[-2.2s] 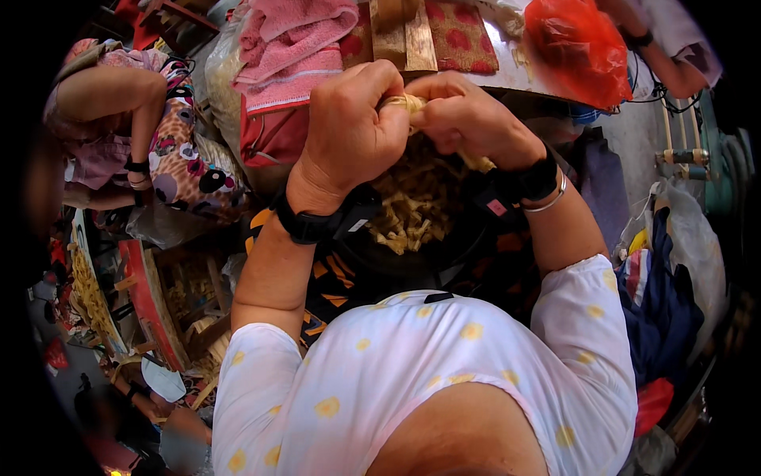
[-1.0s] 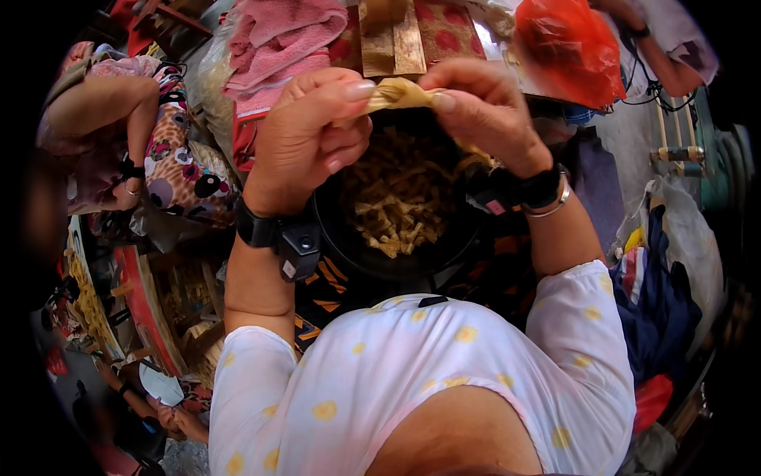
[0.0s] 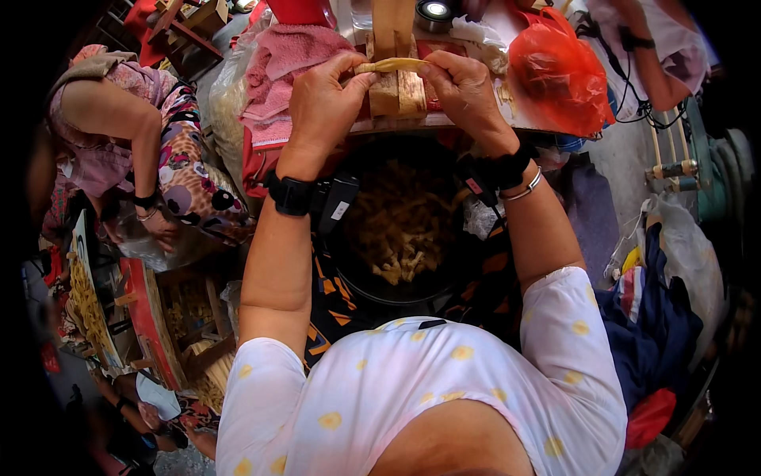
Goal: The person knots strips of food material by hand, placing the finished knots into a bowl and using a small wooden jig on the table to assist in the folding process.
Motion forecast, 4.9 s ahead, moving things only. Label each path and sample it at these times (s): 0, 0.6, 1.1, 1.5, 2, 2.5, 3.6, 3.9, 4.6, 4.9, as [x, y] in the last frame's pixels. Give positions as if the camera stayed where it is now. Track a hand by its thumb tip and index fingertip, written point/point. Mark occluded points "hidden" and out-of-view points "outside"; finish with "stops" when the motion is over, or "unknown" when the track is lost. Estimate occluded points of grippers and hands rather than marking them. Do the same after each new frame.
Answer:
long yellow tofu skin strip: [395, 65] [488, 43] [523, 137] [373, 97] [433, 108] [455, 129] [450, 101] [470, 99] [422, 70] [418, 62]
left hand: [372, 74]/[365, 64] [372, 117]/[366, 102] [406, 92]/[415, 84] [352, 63]/[386, 67] [427, 100]/[425, 89] [436, 114]/[444, 111] [444, 104]/[432, 123] [420, 93]/[404, 117] [402, 76]/[396, 68] [398, 67]/[390, 60]
right hand: [423, 69]/[425, 72] [492, 54]/[482, 62] unknown

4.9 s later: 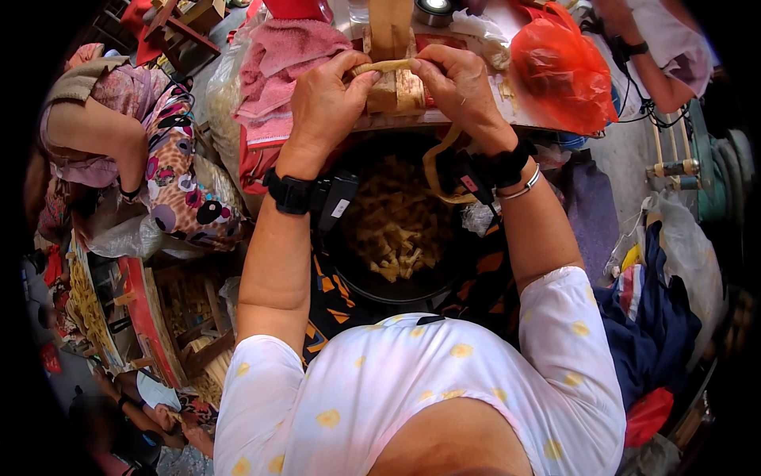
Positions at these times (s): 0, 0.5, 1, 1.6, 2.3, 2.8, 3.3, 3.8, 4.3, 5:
long yellow tofu skin strip: [397, 65] [405, 174] [342, 132] [391, 137] [395, 118] [391, 126] [402, 147] [399, 66] [418, 105] [395, 119]
left hand: [375, 73]/[368, 64] [413, 119]/[400, 101] [224, 90]/[267, 81] [377, 127]/[385, 111] [374, 122]/[369, 114] [339, 112]/[339, 148] [411, 157]/[401, 136] [387, 76]/[380, 70] [400, 121]/[388, 107] [344, 109]/[361, 87]
right hand: [414, 65]/[417, 64] [402, 94]/[390, 119] [371, 144]/[366, 162] [407, 117]/[411, 145] [413, 116]/[392, 109] [432, 128]/[425, 131] [411, 147]/[415, 146] [420, 65]/[422, 64] [414, 83]/[410, 98] [408, 119]/[374, 127]

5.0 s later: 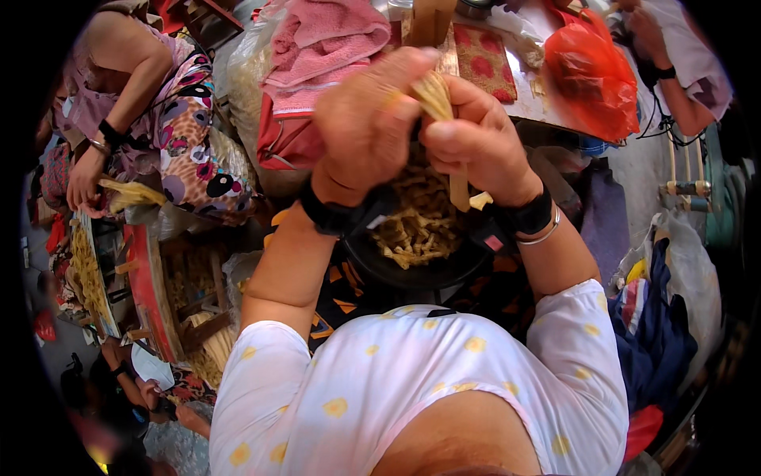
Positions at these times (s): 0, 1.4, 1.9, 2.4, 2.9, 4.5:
long yellow tofu skin strip: [435, 100] [434, 99] [440, 118] [439, 129] [438, 78] [429, 111]
left hand: [386, 83]/[403, 64] [422, 102]/[411, 97] [398, 111]/[378, 139] [444, 140]/[441, 117] [423, 83]/[417, 78] [434, 100]/[443, 73]
right hand: [449, 102]/[411, 107] [452, 89]/[436, 96] [480, 118]/[468, 120] [443, 129]/[441, 130] [456, 80]/[456, 80] [423, 122]/[424, 111]

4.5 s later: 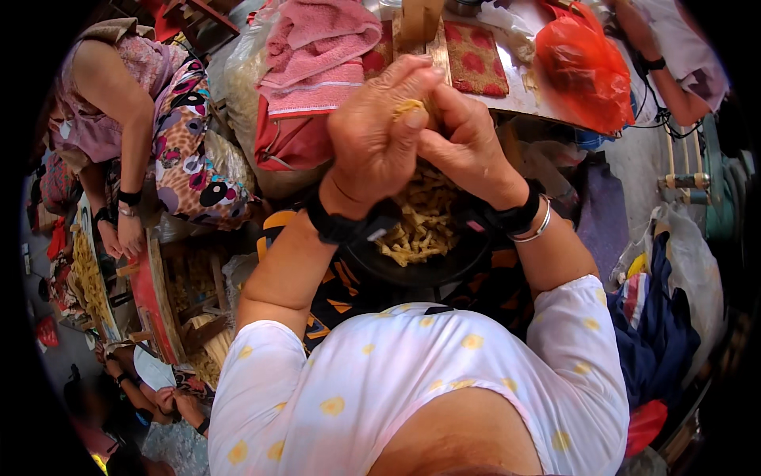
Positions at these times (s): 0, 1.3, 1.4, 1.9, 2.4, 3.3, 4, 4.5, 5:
long yellow tofu skin strip: [413, 111] [421, 110] [417, 107] [418, 102] [414, 122] [419, 71] [413, 101] [427, 133] [414, 126]
left hand: [414, 100]/[425, 72] [388, 102]/[389, 93] [406, 114]/[397, 101] [352, 89]/[339, 131] [413, 127]/[396, 112] [420, 135]/[434, 115] [410, 97]/[415, 71] [404, 118]/[405, 111] [395, 106]/[395, 104]
right hand: [407, 122]/[408, 111] [448, 117]/[423, 116] [441, 112]/[416, 111] [467, 99]/[456, 107] [437, 110]/[424, 113] [449, 92]/[440, 122] [416, 117]/[405, 113] [433, 110]/[439, 134] [429, 123]/[418, 123]

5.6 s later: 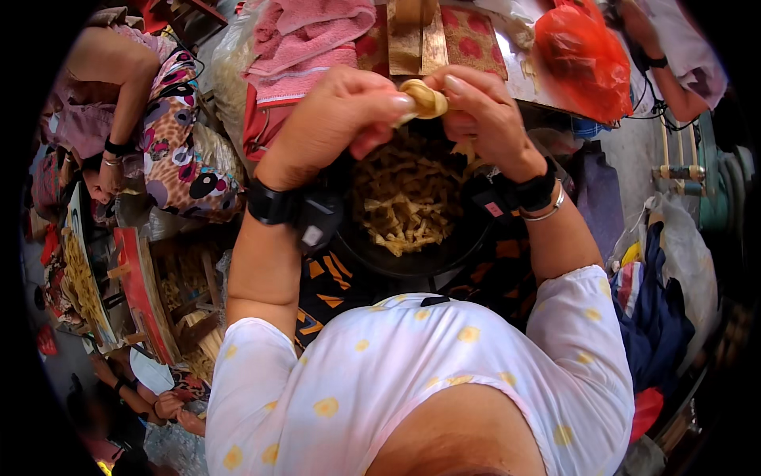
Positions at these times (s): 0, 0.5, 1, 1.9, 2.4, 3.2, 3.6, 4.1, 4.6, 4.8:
long yellow tofu skin strip: [422, 100] [419, 117] [436, 105] [447, 54] [465, 45] [414, 46] [407, 45] [481, 6] [644, 231] [598, 303]
yellow tofu skin knot: hidden hidden hidden hidden hidden hidden hidden [404, 41] [453, 124] [465, 114]
left hand: [404, 101]/[387, 124] [402, 113]/[380, 117] [419, 123]/[401, 127] [406, 65]/[396, 59] [445, 76]/[433, 64] [389, 45]/[386, 36] [387, 49]/[383, 42] [395, 54]/[405, 38] [451, 145]/[468, 127] [452, 140]/[472, 119]
right hand: [445, 88]/[429, 98] [439, 120]/[437, 128] [458, 100]/[456, 103] [448, 45]/[451, 46] [478, 19]/[451, 17] [441, 33]/[436, 37] [432, 35]/[435, 42] [505, 13]/[496, 10] [652, 244]/[646, 239] [607, 303]/[602, 300]

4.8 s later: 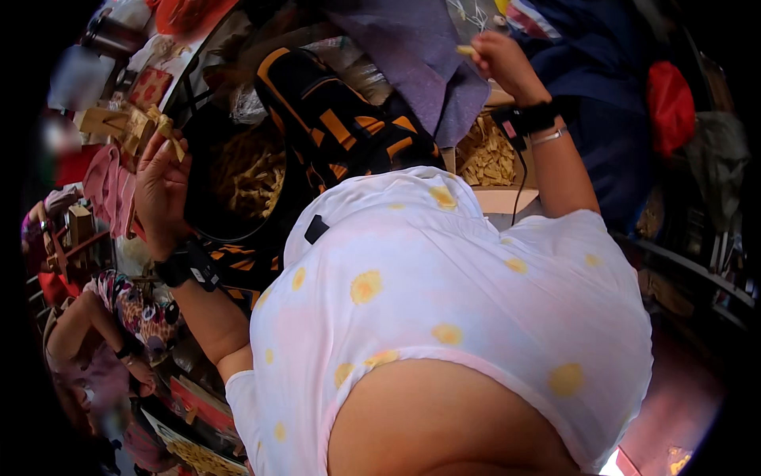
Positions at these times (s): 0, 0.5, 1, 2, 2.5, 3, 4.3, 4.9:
yellow tofu skin knot: [165, 129] [225, 121] [231, 189] [273, 198] [258, 183] hidden hidden hidden
long yellow tofu skin strip: hidden hidden hidden hidden hidden [250, 117] [184, 206] [111, 137]
left hand: [163, 149]/[165, 127] [215, 147]/[214, 133] [220, 199]/[230, 203] [245, 194]/[256, 222] [240, 176]/[247, 204] [265, 182]/[259, 190] [161, 159]/[186, 156] [74, 175]/[87, 132]
right hand: [471, 41]/[466, 45] [323, 79]/[315, 72] [244, 199]/[223, 188] [276, 215]/[269, 209] [245, 157]/[241, 151] [253, 104]/[249, 100] [77, 138]/[79, 165] [95, 133]/[104, 148]

